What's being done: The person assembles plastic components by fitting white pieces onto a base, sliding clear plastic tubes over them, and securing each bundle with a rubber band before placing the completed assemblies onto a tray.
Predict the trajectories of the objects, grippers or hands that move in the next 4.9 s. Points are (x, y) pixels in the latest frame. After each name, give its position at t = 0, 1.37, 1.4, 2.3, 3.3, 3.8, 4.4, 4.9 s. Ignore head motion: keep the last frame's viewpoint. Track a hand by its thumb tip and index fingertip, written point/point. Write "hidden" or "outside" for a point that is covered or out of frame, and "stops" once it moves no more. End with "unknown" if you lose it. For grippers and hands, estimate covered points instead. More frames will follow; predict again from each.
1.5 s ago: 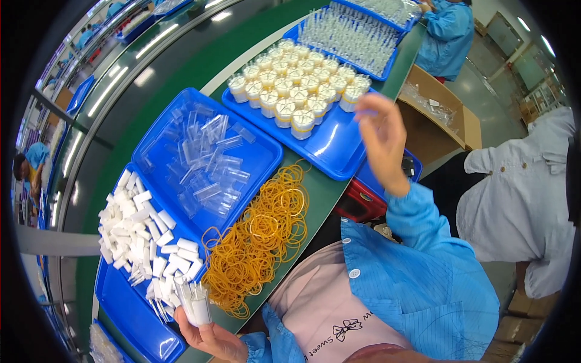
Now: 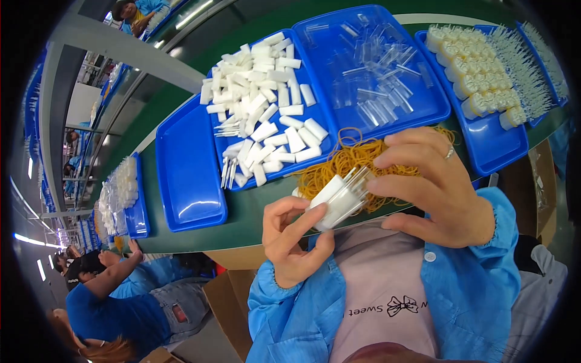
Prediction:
round bundle of white pieces and clear tubes: (338, 201) (342, 190) (342, 188) (285, 187) (276, 186) (290, 183) (296, 183) (297, 183)
white plastic piece: (308, 94) (308, 94) (308, 94) (308, 94) (301, 91) (297, 90) hidden hidden
left hand: (327, 229)/(320, 205) (333, 219)/(316, 188) (333, 218)/(315, 188) (268, 211)/(262, 187) (258, 211)/(253, 186) (279, 204)/(260, 182) (300, 209)/(267, 185) (296, 209)/(269, 186)
right hand: (392, 223)/(377, 182) (375, 182)/(374, 168) (375, 184)/(375, 170) (313, 123)/(304, 115) (309, 108)/(308, 89) (291, 105)/(284, 92) (319, 77)/(317, 64) (339, 102)/(337, 90)

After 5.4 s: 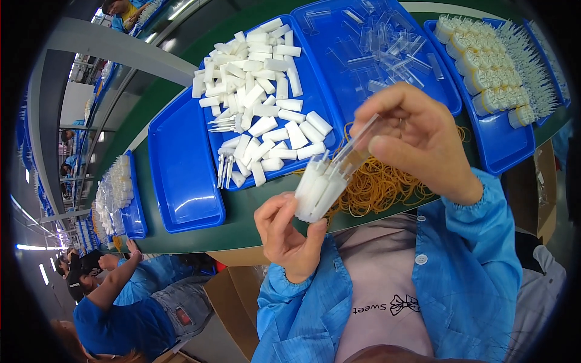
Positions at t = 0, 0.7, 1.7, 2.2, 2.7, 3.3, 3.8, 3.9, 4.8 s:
round bundle of white pieces and clear tubes: (319, 191) (339, 192) (351, 198) (355, 177) (368, 183) (354, 188) (328, 181) (327, 181) (346, 179)
clear plastic tube: (357, 140) (375, 167) (384, 169) (387, 157) (387, 178) hidden hidden hidden hidden
left hand: (323, 218)/(292, 199) (336, 223)/(308, 199) (343, 227)/(337, 198) (339, 206)/(316, 175) (351, 214)/(332, 184) (346, 220)/(327, 183) (318, 213)/(295, 176) (318, 212)/(294, 176) (341, 211)/(327, 190)
right hand: (372, 146)/(359, 114) (387, 173)/(381, 148) (388, 182)/(383, 153) (394, 157)/(393, 137) (404, 185)/(412, 175) (382, 199)/(387, 189) (366, 116)/(369, 105) (365, 115)/(363, 101) (400, 145)/(390, 124)

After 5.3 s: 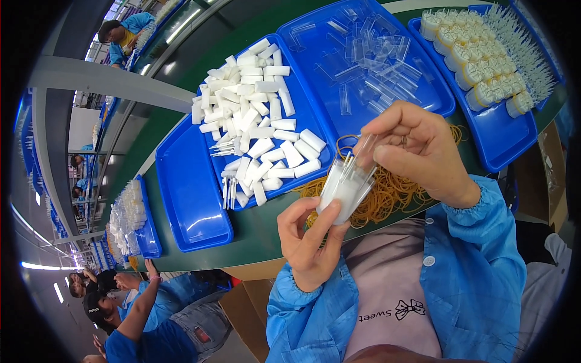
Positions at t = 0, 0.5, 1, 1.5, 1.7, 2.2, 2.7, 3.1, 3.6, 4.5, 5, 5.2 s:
round bundle of white pieces and clear tubes: (344, 191) (342, 191) (350, 198) (353, 195) (360, 197) (358, 198) (363, 189) (375, 194) (365, 202) (333, 211) (224, 231) (229, 234)
clear plastic tube: (365, 152) (371, 155) (389, 173) (394, 172) (397, 166) (396, 170) (404, 183) (404, 188) (375, 188) hidden hidden hidden
left hand: (344, 220)/(336, 202) (342, 219)/(337, 201) (348, 228)/(349, 211) (354, 220)/(350, 202) (358, 223)/(361, 212) (354, 223)/(357, 215) (358, 217)/(361, 196) (363, 219)/(356, 194) (377, 231)/(367, 165) (361, 226)/(368, 178) (233, 225)/(212, 185) (242, 223)/(217, 193)
right hand: (377, 155)/(366, 135) (385, 162)/(374, 136) (402, 177)/(397, 148) (409, 177)/(404, 149) (410, 161)/(397, 143) (412, 171)/(402, 149) (413, 186)/(408, 167) (413, 192)/(409, 174) (410, 223)/(407, 166) (354, 230)/(331, 205) (329, 230)/(322, 227) (319, 240)/(313, 236)

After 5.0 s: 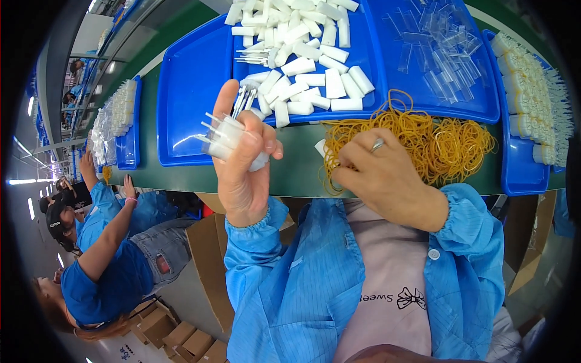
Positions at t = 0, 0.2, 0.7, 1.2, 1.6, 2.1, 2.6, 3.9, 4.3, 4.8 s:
round bundle of white pieces and clear tubes: (232, 142) (234, 149) (239, 158) (283, 175) (295, 207) (318, 183) (322, 193) (391, 175) (476, 169) (539, 158)
yellow rubber band: hidden hidden (306, 165) (320, 184) (362, 203) (369, 201) (377, 198) (393, 174) (476, 170) (536, 157)
left hand: (254, 134)/(234, 85) (260, 138)/(233, 98) (258, 149)/(237, 113) (287, 188)/(297, 143) (328, 243)/(324, 163) (367, 203)/(353, 125) (255, 226)/(332, 180) (380, 204)/(363, 151) (333, 174)/(311, 127) (271, 160)/(273, 132)
right hand: (350, 180)/(345, 175) (330, 188)/(325, 182) (327, 167)/(328, 162) (335, 174)/(344, 173) (378, 214)/(406, 215) (378, 245)/(389, 232) (438, 198)/(396, 146) (405, 205)/(417, 163) (471, 194)/(497, 157) (535, 165)/(548, 155)

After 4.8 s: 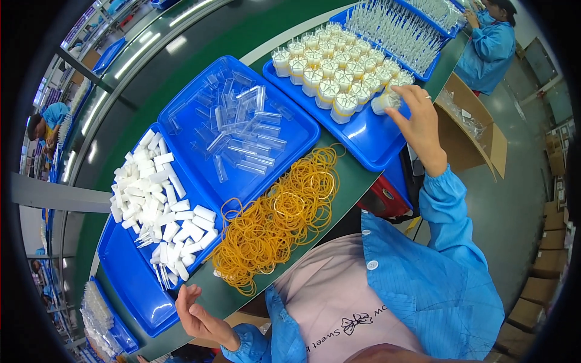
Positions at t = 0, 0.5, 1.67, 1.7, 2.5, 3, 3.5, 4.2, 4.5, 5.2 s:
round base with upright pins: (162, 273) (162, 273) (282, 295) (279, 290) (217, 279) (218, 282) (229, 272) (237, 276) (223, 269) (214, 264)
white plastic piece: (204, 213) (204, 213) (204, 213) (204, 213) (204, 213) (195, 224) (184, 237) (220, 286) (211, 269) (200, 263)
left hand: (188, 306)/(183, 286) (163, 301)/(161, 288) (293, 310)/(274, 300) (296, 304)/(275, 292) (208, 298)/(201, 294) (205, 304)/(201, 297) (219, 291)/(214, 288) (230, 291)/(215, 289) (218, 288)/(206, 287) (207, 285)/(196, 282)
right hand: (392, 109)/(394, 87) (406, 103)/(410, 89) (302, 305)/(284, 294) (301, 303)/(286, 292) (221, 194)/(213, 190) (213, 215)/(204, 210) (180, 237)/(175, 234) (210, 283)/(216, 274) (168, 226)/(160, 216) (156, 238)/(165, 239)

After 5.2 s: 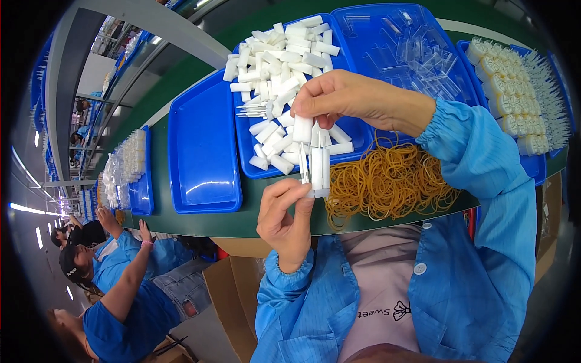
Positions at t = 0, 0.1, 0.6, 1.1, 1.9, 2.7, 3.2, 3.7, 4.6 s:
round base with upright pins: (314, 177) (315, 179) (320, 186) (313, 175) (314, 173) (321, 184) (324, 192) (332, 198) (333, 206)
white plastic piece: (320, 169) (322, 171) (331, 182) (321, 166) hidden hidden hidden hidden hidden
white plastic piece: (302, 128) (305, 132) (315, 181) (310, 166) (323, 168) (334, 185) (338, 189) hidden hidden
white plastic piece: hidden hidden hidden hidden (312, 124) (339, 147) (338, 154) (346, 167) (359, 171)
left hand: (312, 196)/(304, 186) (312, 195)/(305, 186) (318, 201)/(292, 181) (311, 194)/(300, 184) (313, 192)/(309, 185) (320, 207)/(318, 200) (324, 222)/(334, 210) (325, 232)/(338, 220) (334, 234)/(339, 230)
right hand: (295, 112)/(296, 121) (294, 115)/(296, 125) (313, 171)/(316, 168) (321, 104)/(309, 91) (307, 102)/(298, 106) (333, 132)/(341, 131) (332, 139)/(339, 137) (351, 153)/(355, 154) (350, 156)/(367, 140)

